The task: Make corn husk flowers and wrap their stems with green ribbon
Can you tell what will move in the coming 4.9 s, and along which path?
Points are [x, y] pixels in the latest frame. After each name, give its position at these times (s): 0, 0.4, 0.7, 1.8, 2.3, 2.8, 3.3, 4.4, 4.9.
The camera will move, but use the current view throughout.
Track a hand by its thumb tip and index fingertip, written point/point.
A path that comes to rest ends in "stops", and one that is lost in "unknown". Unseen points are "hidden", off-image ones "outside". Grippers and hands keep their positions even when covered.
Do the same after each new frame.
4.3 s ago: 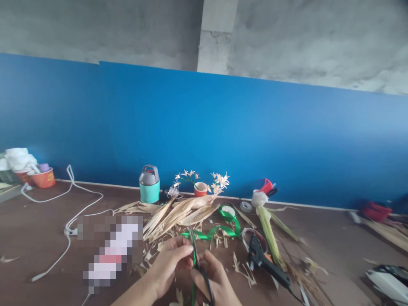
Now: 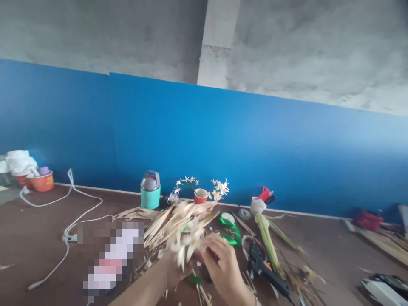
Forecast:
corn husk flower sprig with green stem: [187, 248] [198, 225] [196, 227] [202, 236] [202, 236] [200, 237] [200, 234] [205, 239] [208, 236]
left hand: [205, 251]/[205, 242] [199, 232]/[199, 231] [198, 231]/[197, 236] [208, 242]/[208, 238] [206, 239]/[209, 241] [204, 239]/[198, 247] [202, 245]/[202, 248] [205, 244]/[205, 251] [206, 239]/[201, 247]
right hand: [201, 246]/[196, 250] [196, 244]/[195, 252] [201, 241]/[199, 245] [205, 239]/[205, 245] [208, 239]/[208, 245] [201, 246]/[200, 244] [202, 247]/[195, 241] [209, 239]/[212, 241] [213, 235]/[215, 236]

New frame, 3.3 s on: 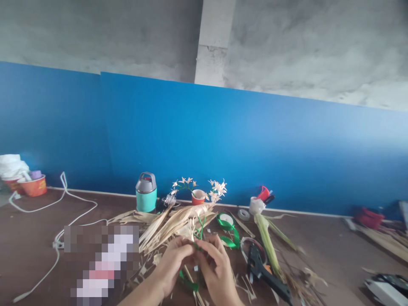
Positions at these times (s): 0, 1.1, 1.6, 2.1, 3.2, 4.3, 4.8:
corn husk flower sprig with green stem: [197, 238] [203, 243] [205, 240] [206, 240] [206, 240] [204, 237] [203, 236]
left hand: [199, 250]/[199, 252] [202, 248]/[202, 256] [203, 242]/[198, 251] [198, 238]/[193, 244] [205, 249]/[202, 240] [204, 246]/[197, 249] [202, 245]/[196, 252]
right hand: [199, 251]/[192, 245] [207, 242]/[210, 245] [210, 239]/[213, 239] [214, 239]/[218, 238] [213, 241]/[218, 244] [214, 237]/[213, 242] [212, 239]/[212, 254]

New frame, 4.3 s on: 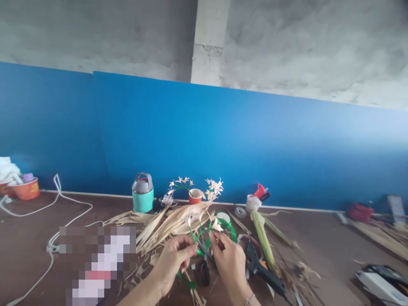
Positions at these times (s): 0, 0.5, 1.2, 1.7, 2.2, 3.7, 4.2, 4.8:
corn husk flower sprig with green stem: [201, 235] [200, 235] [199, 235] [198, 239] [196, 240] [193, 236] [193, 235] [187, 233]
left hand: [200, 244]/[194, 248] [199, 244]/[193, 250] [198, 249]/[193, 251] [201, 245]/[202, 249] [204, 246]/[202, 252] [196, 236]/[193, 245] [196, 235]/[193, 247] [184, 229]/[188, 226]
right hand: [211, 235]/[210, 240] [209, 237]/[209, 252] [211, 235]/[207, 232] [206, 238]/[203, 246] [203, 239]/[203, 250] [200, 245]/[200, 247] [202, 241]/[204, 249] [204, 239]/[201, 240]

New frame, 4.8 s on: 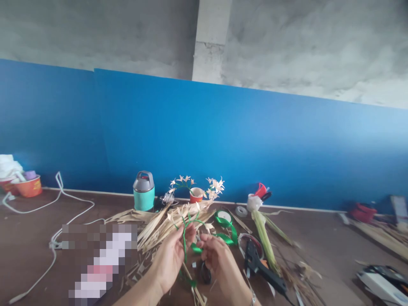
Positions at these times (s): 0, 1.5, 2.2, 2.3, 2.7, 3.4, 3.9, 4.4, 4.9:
corn husk flower sprig with green stem: [188, 231] [181, 226] [187, 223] [189, 224] [184, 224] [181, 224] [181, 225] [186, 225] [190, 228]
left hand: [185, 227]/[189, 224] [191, 231]/[192, 230] [198, 238]/[200, 241] [198, 238]/[200, 240] [193, 229]/[191, 228] [189, 233]/[187, 235] [189, 233]/[189, 235] [188, 233]/[185, 226] [192, 234]/[194, 239]
right hand: [205, 237]/[202, 239] [190, 252]/[189, 266] [191, 250]/[190, 261] [189, 252]/[189, 261] [185, 257]/[183, 263] [181, 260]/[183, 272] [180, 262]/[183, 275] [185, 258]/[185, 267] [196, 242]/[196, 241]

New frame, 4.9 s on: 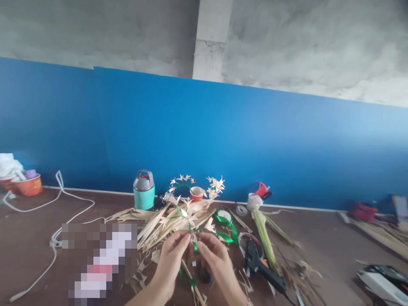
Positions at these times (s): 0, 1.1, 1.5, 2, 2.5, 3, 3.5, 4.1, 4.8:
corn husk flower sprig with green stem: [191, 227] [203, 238] [203, 239] [202, 240] [203, 239] [203, 238] [203, 238] [203, 238] [199, 243]
left hand: [193, 233]/[194, 238] [205, 261]/[209, 258] [201, 264]/[203, 262] [201, 261]/[204, 260] [201, 260]/[202, 259] [205, 257]/[205, 250] [205, 259]/[205, 252] [205, 255]/[206, 248] [204, 254]/[198, 255]
right hand: [197, 241]/[196, 240] [205, 242]/[209, 253] [204, 244]/[210, 256] [203, 241]/[212, 256] [202, 241]/[211, 255] [205, 238]/[210, 251] [205, 239]/[212, 251] [206, 237]/[210, 249] [203, 243]/[210, 254]

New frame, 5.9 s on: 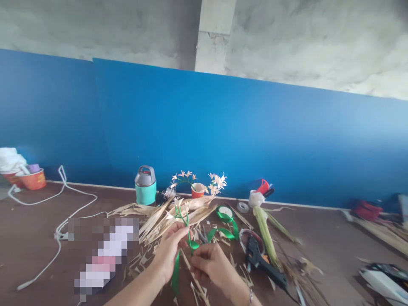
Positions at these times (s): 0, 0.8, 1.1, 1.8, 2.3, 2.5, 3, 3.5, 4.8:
corn husk flower sprig with green stem: [186, 224] [182, 227] [182, 226] [186, 223] [189, 225] [196, 233] [199, 236] [199, 237] [200, 240]
left hand: [191, 228]/[187, 234] [189, 225]/[188, 230] [188, 223]/[187, 226] [191, 226]/[195, 223] [193, 229]/[197, 233] [202, 235]/[202, 245] [206, 244]/[207, 242] [208, 253]/[205, 244] [202, 245]/[199, 251]
right hand: [188, 258]/[192, 270] [188, 258]/[193, 267] [190, 254]/[194, 264] [190, 252]/[192, 249] [191, 249]/[195, 253] [201, 234]/[199, 239] [203, 236]/[208, 245] [202, 235]/[209, 246] [202, 244]/[209, 253]

